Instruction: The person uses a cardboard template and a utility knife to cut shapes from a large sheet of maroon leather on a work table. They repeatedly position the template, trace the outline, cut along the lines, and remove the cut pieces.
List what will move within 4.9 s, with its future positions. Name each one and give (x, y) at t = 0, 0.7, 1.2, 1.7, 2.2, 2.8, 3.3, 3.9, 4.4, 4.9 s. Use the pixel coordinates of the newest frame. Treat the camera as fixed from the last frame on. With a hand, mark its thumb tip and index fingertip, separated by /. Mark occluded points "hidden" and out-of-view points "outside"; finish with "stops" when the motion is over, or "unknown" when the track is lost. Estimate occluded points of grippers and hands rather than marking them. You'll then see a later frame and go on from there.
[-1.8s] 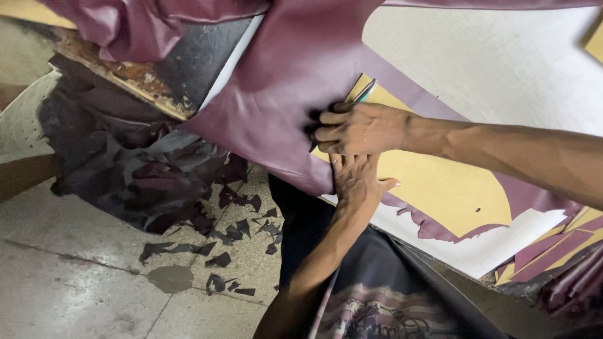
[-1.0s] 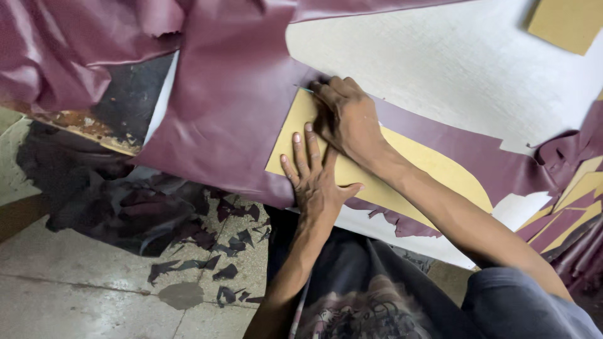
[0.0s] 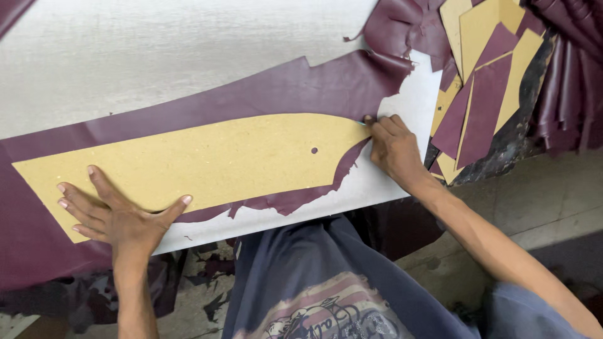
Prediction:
teal utility knife: (363, 123) (308, 170) (299, 175) (290, 180) (281, 185) (351, 188) (359, 142) (359, 148) (323, 159) (303, 180)
left hand: (183, 205)/(88, 175) (154, 168)/(46, 121) (130, 168)/(106, 120) (119, 170)/(93, 137) (115, 179)/(65, 154) (180, 158)/(168, 125) (283, 157)/(350, 124) (283, 172)/(344, 130) (302, 157)/(338, 126) (281, 134)/(336, 107)
right hand: (378, 139)/(367, 122) (306, 172)/(302, 162) (130, 219)/(94, 208) (128, 236)/(88, 223) (246, 203)/(215, 185) (345, 188)/(345, 173) (359, 142)/(364, 127) (353, 150)/(362, 142) (317, 161)/(318, 162) (303, 188)/(307, 174)

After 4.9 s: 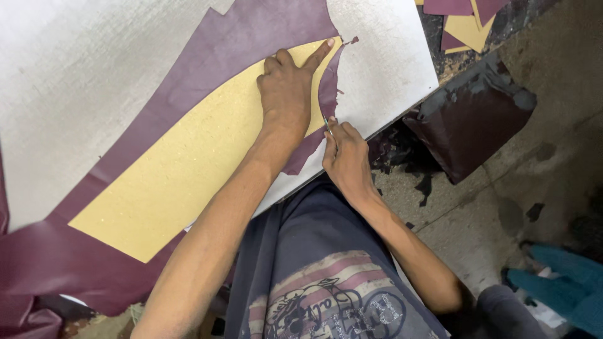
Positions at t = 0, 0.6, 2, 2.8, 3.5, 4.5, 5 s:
teal utility knife: (328, 127) (383, 126) (307, 17) (284, 71) (422, 103) (424, 157) (425, 176)
long curved cardboard template: (198, 155) (198, 155) (257, 251) (219, 270) outside outside outside
long curved maroon leather panel: hidden hidden (197, 153) (182, 176) outside outside outside
left hand: (289, 93)/(326, 35) (216, 177)/(150, 112) (242, 257)/(236, 242) (221, 267)/(193, 228) (69, 222)/(41, 196) (76, 221)/(49, 218) (138, 160)/(107, 151)
right hand: (331, 135)/(330, 120) (400, 118)/(395, 118) (309, 55)/(308, 22) (292, 101)/(292, 86) (399, 122)/(399, 115) (139, 228)/(122, 212) (438, 168)/(439, 166)

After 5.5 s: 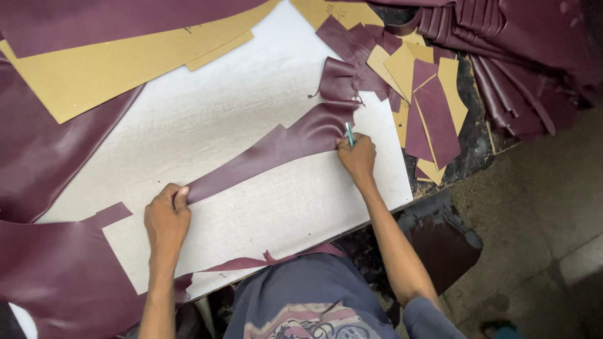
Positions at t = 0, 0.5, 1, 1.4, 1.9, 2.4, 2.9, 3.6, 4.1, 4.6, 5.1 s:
teal utility knife: (350, 136) (335, 149) (365, 98) (373, 48) (346, 151) (335, 170) (311, 158) (310, 158) (322, 176) (323, 216) (252, 199)
small rectangular cardboard template: (381, 64) (381, 64) (381, 64) (379, 72) (291, 156) (278, 171) (262, 178) (259, 165) stops
ragged maroon leather offcut: (287, 143) (285, 164) (285, 170) (314, 138) stops
left hand: (184, 191)/(185, 198) (150, 219)/(151, 216) (283, 202)/(253, 170) (295, 192)/(278, 166) (241, 205)/(224, 181) (253, 198)/(247, 179) (272, 208)/(262, 183) (293, 207)/(276, 180) (297, 203)/(290, 166) (287, 195)/(292, 162) (261, 180)/(300, 167)
right hand: (338, 142)/(344, 152) (326, 146)/(326, 136) (351, 103)/(358, 89) (363, 68)/(375, 36) (324, 151)/(327, 145) (315, 176)/(322, 160) (315, 168)/(310, 153) (279, 178)/(262, 166) (320, 176)/(318, 163) (323, 213)/(324, 201) (251, 198)/(250, 185)

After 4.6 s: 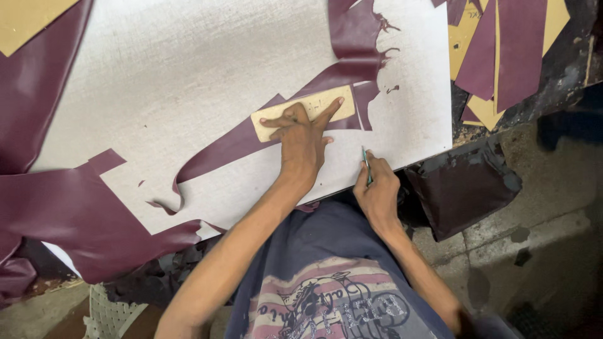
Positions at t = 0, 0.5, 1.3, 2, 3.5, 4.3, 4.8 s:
teal utility knife: (367, 167) (284, 144) (379, 123) (395, 120) (463, 116) (451, 140) (442, 120)
small rectangular cardboard template: (303, 111) (303, 111) (322, 127) (330, 128) (330, 128) (479, 40) outside
small rectangular maroon leather piece: hidden hidden hidden (326, 99) hidden (464, 42) outside
left hand: (324, 140)/(334, 99) (292, 118)/(339, 103) (287, 155)/(291, 136) (291, 153)/(287, 137) (300, 131)/(315, 117) (462, 60)/(446, 44) (350, 97)/(348, 91)
right hand: (366, 164)/(369, 150) (283, 144)/(282, 127) (367, 127)/(372, 112) (374, 126)/(378, 118) (414, 133)/(389, 116) (434, 130)/(430, 116) (439, 120)/(435, 108)

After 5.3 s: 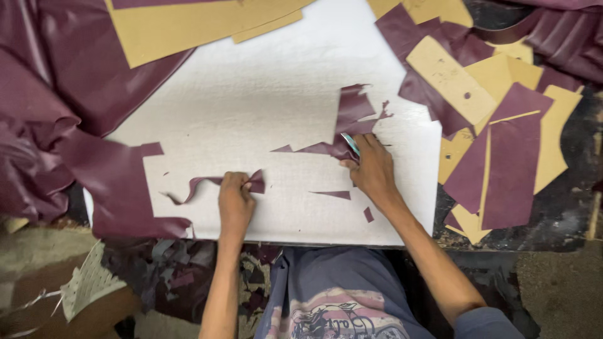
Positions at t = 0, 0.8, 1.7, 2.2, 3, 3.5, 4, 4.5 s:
teal utility knife: (351, 145) (368, 236) (80, 158) (409, 148) (430, 84) (483, 227) (461, 227) (478, 258)
large maroon leather sheet: (118, 188) (118, 188) (121, 239) (199, 165) (286, 142) (283, 134) (293, 150) (291, 164)
ragged maroon leather offcut: (351, 122) (350, 259) hidden hidden hidden hidden hidden hidden
left hand: (244, 186)/(249, 181) (142, 235)/(146, 240) (208, 326)/(208, 301) (103, 232)/(93, 200) (137, 208)/(133, 205) (144, 196)/(134, 194) (150, 201)/(148, 197) (121, 198)/(119, 196)
right hand: (342, 161)/(351, 142) (355, 247)/(367, 241) (96, 158)/(81, 151) (392, 130)/(398, 127) (402, 91)/(438, 80) (470, 221)/(464, 214) (438, 218)/(456, 220) (466, 259)/(460, 269)

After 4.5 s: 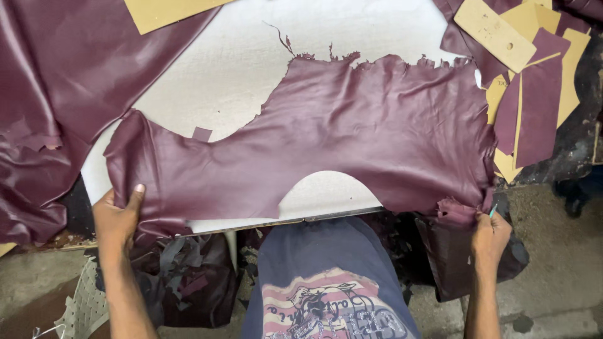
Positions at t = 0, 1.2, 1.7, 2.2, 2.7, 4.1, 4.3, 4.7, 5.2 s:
teal utility knife: (493, 211) (464, 205) (464, 209) (471, 193) (469, 169) (382, 194) (298, 167) (331, 146) (305, 161)
large maroon leather sheet: (320, 137) (305, 142) (302, 136) (294, 140) (311, 129) (296, 130) stops
left hand: (143, 187)/(138, 186) (210, 159)/(177, 143) (422, 183)/(427, 146) (233, 134)/(208, 111) (317, 157)/(285, 121) (158, 187)/(134, 165) (134, 204)/(109, 192) (105, 223)/(79, 222) (121, 213)/(110, 214)
right hand: (481, 213)/(476, 224) (455, 206)/(454, 209) (450, 205)/(451, 208) (449, 189)/(456, 190) (443, 173)/(463, 176) (379, 184)/(373, 163) (314, 163)/(292, 139) (333, 143)/(323, 118) (315, 170)/(304, 136)

